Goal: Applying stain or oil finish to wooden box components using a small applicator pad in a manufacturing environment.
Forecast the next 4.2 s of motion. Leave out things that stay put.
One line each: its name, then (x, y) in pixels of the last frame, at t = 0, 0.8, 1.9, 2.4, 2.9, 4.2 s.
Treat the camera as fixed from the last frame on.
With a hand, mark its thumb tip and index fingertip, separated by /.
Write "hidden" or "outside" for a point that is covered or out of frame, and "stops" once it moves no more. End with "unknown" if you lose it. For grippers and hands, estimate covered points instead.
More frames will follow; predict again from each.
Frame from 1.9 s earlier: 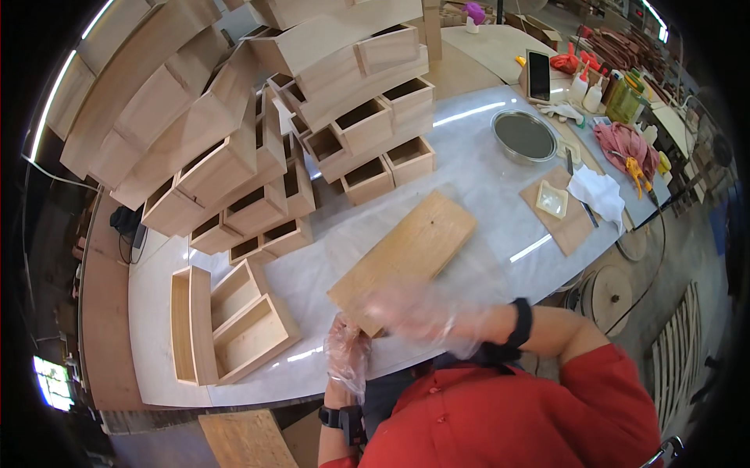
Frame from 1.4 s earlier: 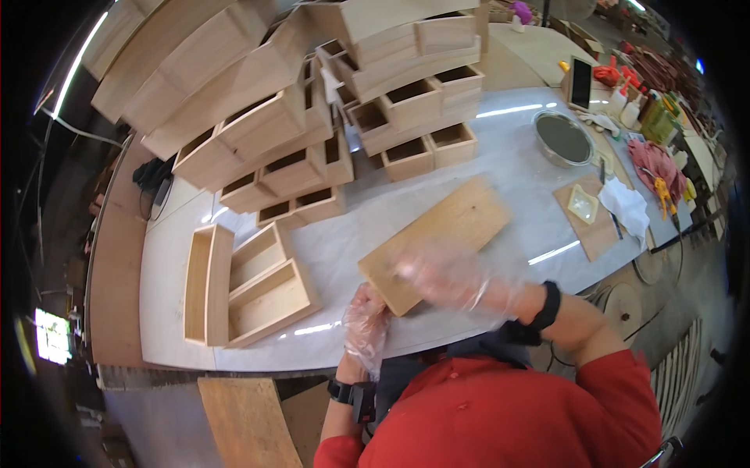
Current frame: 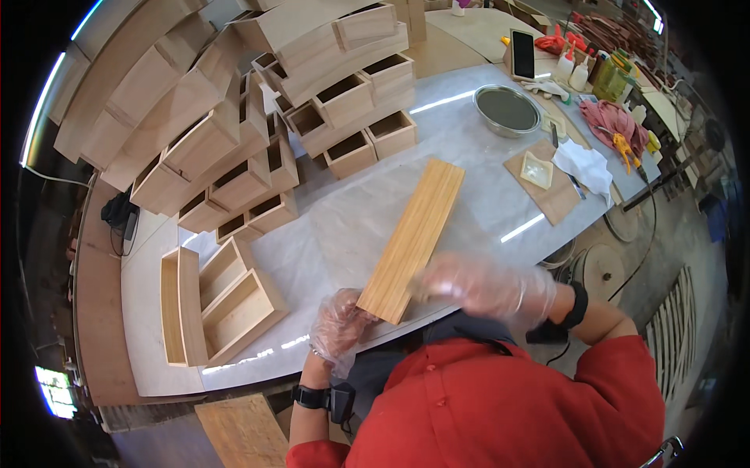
oiled rectangular wooden box: (412, 240) (412, 243) (363, 221) (283, 268) (183, 453) (204, 423)
stained cloth applicator pad: (421, 287) (413, 286) (484, 198) (456, 200) (353, 242) (321, 246)
left hand: (375, 314)/(370, 301) (375, 315)/(373, 301) (348, 251)/(354, 234) (246, 336)/(246, 318) outside (230, 422)/(227, 420)
right hand: (438, 288)/(423, 277) (433, 275)/(414, 269) (493, 203)/(481, 181) (461, 203)/(449, 181) (351, 238)/(336, 224) (308, 250)/(310, 234)

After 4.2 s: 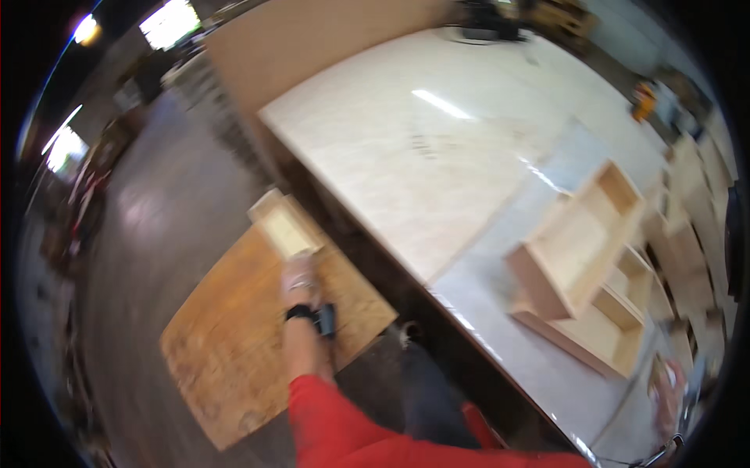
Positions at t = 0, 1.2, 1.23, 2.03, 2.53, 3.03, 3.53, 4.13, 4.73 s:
oiled rectangular wooden box: (285, 226) (298, 232) (298, 232) (298, 232) (306, 243) (296, 184) outside (629, 443) (631, 445)
pale rectangular wooden box: (579, 242) (644, 394) (641, 396) (647, 388) stops
stained cloth applicator pad: (660, 379) (639, 461) (639, 460) (643, 437) (633, 414) (646, 403) hidden outside (652, 455)
left hand: (310, 264)/(310, 258) (565, 442)/(575, 440) (570, 443)/(578, 441) (336, 286)/(324, 267) (308, 264)/(297, 259) (313, 389)/(269, 357) outside (594, 445)/(601, 441) (595, 447)/(599, 442)
right hand: (656, 369)/(658, 355) (638, 458)/(642, 447) (639, 457)/(644, 446) (647, 425)/(652, 411) (637, 418)/(635, 402) (642, 416)/(645, 399) unknown

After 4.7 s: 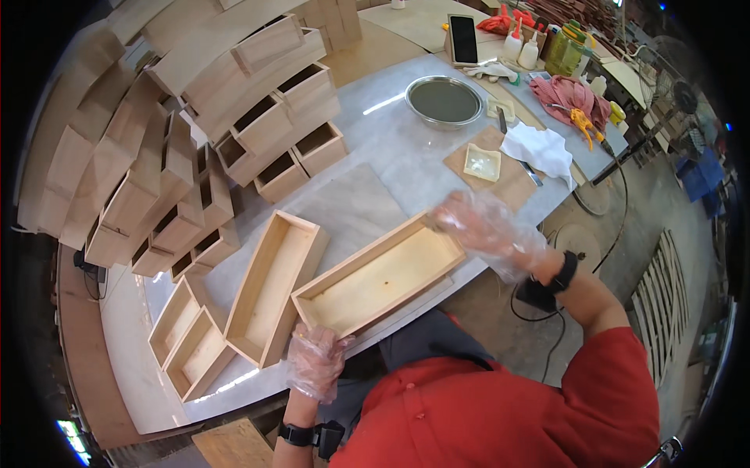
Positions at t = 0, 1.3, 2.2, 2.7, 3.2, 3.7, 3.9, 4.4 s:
oiled rectangular wooden box: (380, 278) (356, 297) (358, 290) (361, 292) (368, 287) (374, 281) stops
stained cloth applicator pad: (435, 220) (330, 263) (307, 305) (337, 349) (363, 319) (422, 278) (390, 303) (464, 250)
left hand: (348, 339)/(333, 342) (349, 331)/(305, 316) (361, 336)/(318, 285) stops
right hand: (454, 228)/(445, 224) (342, 271)/(331, 261) (326, 318)/(315, 309) (349, 354)/(339, 347) (387, 329)/(371, 314) (442, 295)/(421, 276) (411, 319)/(389, 306) (483, 259)/(464, 247)

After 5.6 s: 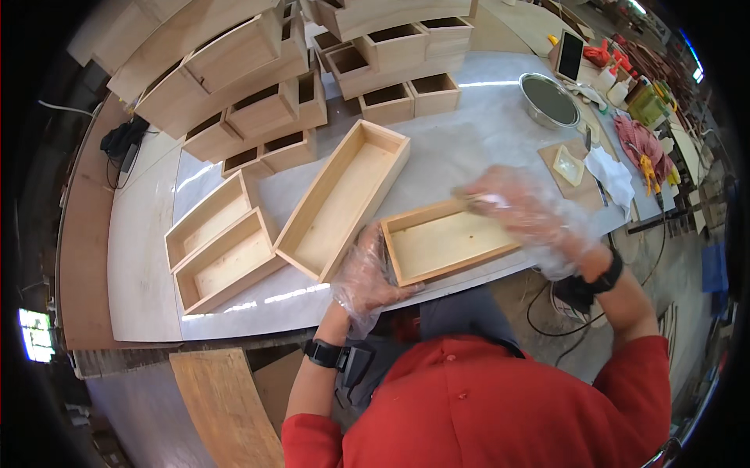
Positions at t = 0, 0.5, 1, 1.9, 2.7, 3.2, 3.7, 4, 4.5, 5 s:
oiled rectangular wooden box: (455, 238) (465, 234) (473, 231) (476, 228) (182, 411) (192, 386) (192, 378) stops
pale rectangular wooden box: (342, 200) (342, 200) (342, 200) (342, 200) (342, 200) (342, 200) (342, 200) (342, 200) (349, 193) (439, 234)
stained cloth applicator pad: (471, 200) (389, 244) (560, 244) (536, 185) (498, 188) (506, 190) (514, 192) (519, 193) (553, 209) (553, 205)
left hand: (419, 286)/(392, 224) (423, 285)/(395, 221) (419, 290)/(390, 223) (391, 288)/(404, 277) (230, 419)/(229, 423) (214, 374)/(214, 377) (230, 358)/(216, 360) (304, 332)/(276, 315) (339, 278)/(297, 245) (378, 287)/(359, 268)
right hand: (477, 208)/(469, 197) (420, 263)/(399, 256) (577, 256)/(564, 246) (548, 192)/(536, 181) (500, 192)/(488, 175) unknown

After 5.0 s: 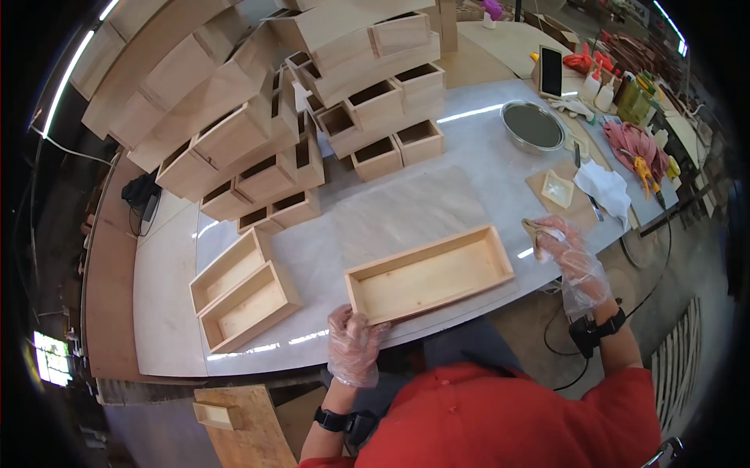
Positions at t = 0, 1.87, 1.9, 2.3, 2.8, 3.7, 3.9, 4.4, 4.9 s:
stained cloth applicator pad: (536, 234) (391, 304) (387, 311) (366, 286) (354, 285) (427, 250) (441, 248) (515, 258) (521, 269)
left hand: (381, 326)/(361, 311) (391, 329)/(362, 271) (391, 329)/(363, 270) (393, 327)/(363, 270) (395, 329)/(364, 270) (390, 328)/(367, 273) (387, 327)/(371, 274) (386, 329)/(367, 276) (386, 331)/(362, 276)
right hand: (546, 241)/(540, 228) (416, 296)/(396, 281) (413, 303)/(390, 293) (388, 294)/(371, 291) (377, 280)/(352, 281) (447, 254)/(435, 244) (452, 259)/(440, 250) (522, 258)/(517, 246) (532, 272)/(524, 260)

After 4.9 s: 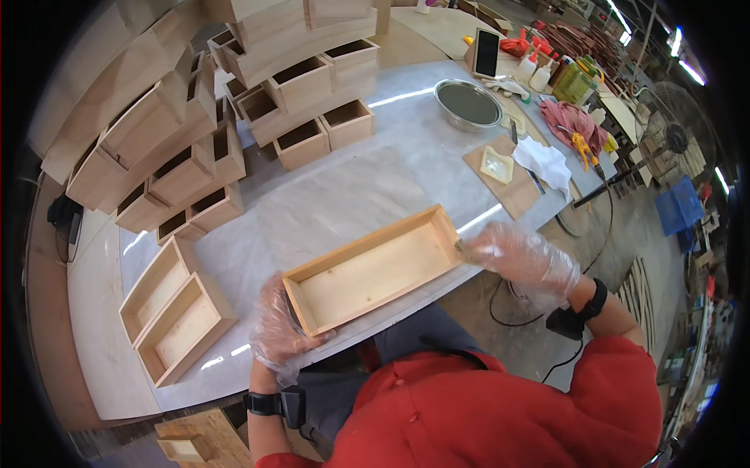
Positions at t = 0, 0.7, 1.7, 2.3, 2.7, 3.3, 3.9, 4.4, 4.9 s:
pale rectangular wooden box: (373, 269) (377, 264) (378, 257) (384, 252) (383, 253) (380, 252) (382, 252) (357, 245) (358, 246)
stained cloth applicator pad: (465, 248) (459, 236) (388, 283) (350, 308) (413, 272) (485, 222) (491, 221) (410, 212) (324, 296)
left hand: (332, 333)/(295, 277) (343, 325)/(303, 269) (352, 315)/(317, 267) (349, 315)/(314, 266) (351, 318)/(316, 267) (345, 317)/(311, 269) (348, 318)/(312, 269) (306, 323)/(312, 320) (349, 324)/(312, 298)
right hand: (478, 250)/(467, 238) (470, 244)/(458, 234) (403, 300)/(384, 282) (370, 327)/(344, 309) (439, 278)/(422, 267) (490, 231)/(481, 217) (492, 223)/(487, 215) (419, 220)/(411, 203) (341, 304)/(325, 298)

